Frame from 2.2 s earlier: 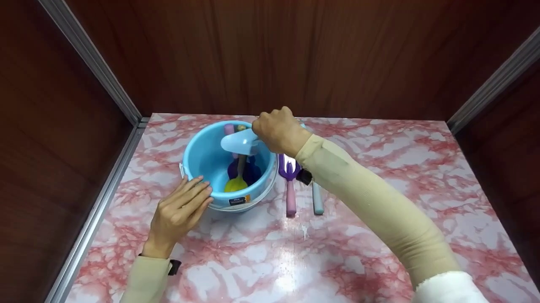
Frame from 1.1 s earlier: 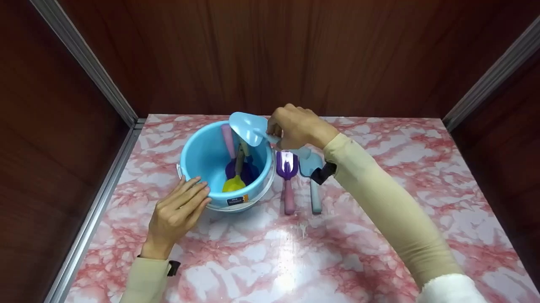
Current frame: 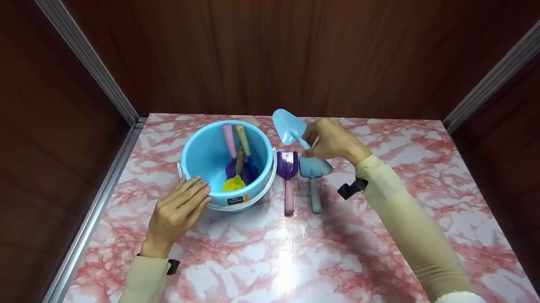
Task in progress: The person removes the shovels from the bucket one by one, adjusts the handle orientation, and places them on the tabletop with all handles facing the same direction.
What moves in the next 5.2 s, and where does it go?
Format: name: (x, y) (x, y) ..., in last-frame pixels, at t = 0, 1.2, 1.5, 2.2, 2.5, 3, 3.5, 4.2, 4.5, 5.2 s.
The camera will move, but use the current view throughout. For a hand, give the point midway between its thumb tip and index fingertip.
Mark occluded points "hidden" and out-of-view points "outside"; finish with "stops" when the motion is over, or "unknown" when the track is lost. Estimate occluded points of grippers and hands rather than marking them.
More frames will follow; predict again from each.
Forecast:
light blue pointed trowel: (298, 138) (317, 150) (320, 154) (328, 163) (334, 167) (337, 173) (338, 178) (336, 178) (337, 178) (334, 167)
right hand: (305, 147) (323, 155) (327, 159) (335, 168) (339, 172) (340, 177) (343, 181) (342, 184) (342, 184) (341, 174)

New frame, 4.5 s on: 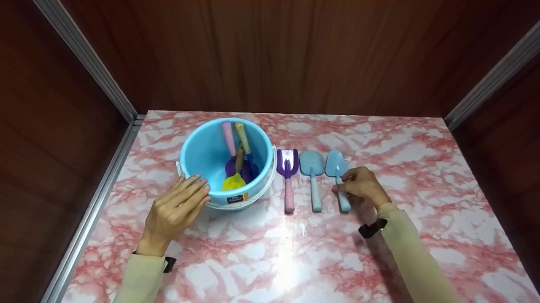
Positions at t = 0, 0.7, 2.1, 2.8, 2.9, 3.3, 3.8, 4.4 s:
right hand: (342, 182) (341, 172) (243, 151) (248, 147) (248, 146) (250, 142) (246, 131) (265, 127)

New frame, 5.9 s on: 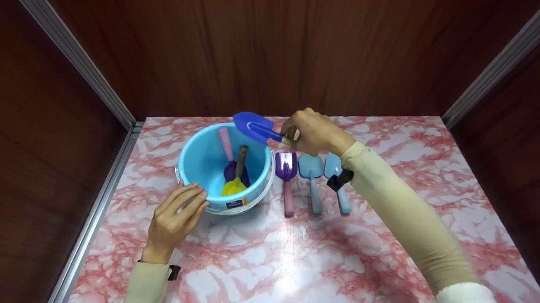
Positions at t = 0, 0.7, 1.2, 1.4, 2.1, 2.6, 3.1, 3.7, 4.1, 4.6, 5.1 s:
dark blue shovel with wooden handle: (275, 136) (293, 139) (306, 143) (313, 147) (334, 152) (345, 159) (356, 165) (365, 172) (368, 178) (370, 181) (366, 181)
right hand: (288, 141) (302, 147) (314, 153) (320, 156) (340, 160) (350, 166) (363, 172) (369, 180) (372, 183) stops

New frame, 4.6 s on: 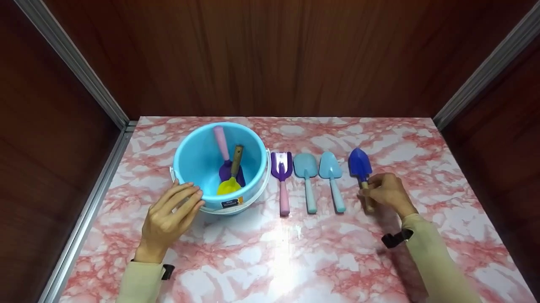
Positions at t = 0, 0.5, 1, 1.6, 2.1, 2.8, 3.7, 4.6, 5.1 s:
right hand: (366, 186) (363, 186) (362, 184) (363, 184) (360, 186) (363, 183) (326, 149) (249, 148) (238, 163)

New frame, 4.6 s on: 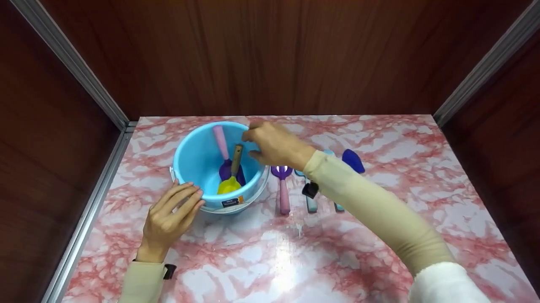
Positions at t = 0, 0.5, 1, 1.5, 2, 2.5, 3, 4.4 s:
yellow shovel with wooden handle: (234, 174) (234, 174) (233, 176) (235, 174) (236, 174) (237, 172) (234, 162) (321, 150)
right hand: (249, 147) (238, 162) (235, 166) (236, 166) (243, 168) (245, 163) (244, 147) (333, 154)

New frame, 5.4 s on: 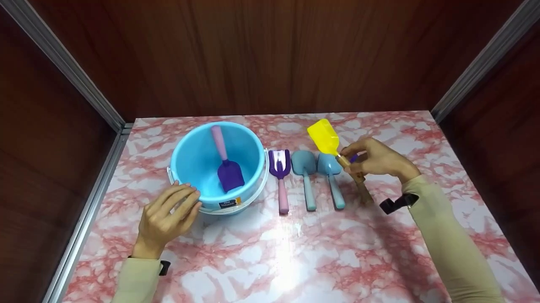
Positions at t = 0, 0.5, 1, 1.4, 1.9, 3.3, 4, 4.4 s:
yellow shovel with wooden handle: (337, 154) (348, 156) (357, 157) (364, 160) (373, 165) (379, 171) stops
right hand: (346, 161) (356, 163) (364, 161) (371, 166) (379, 169) (386, 175) stops

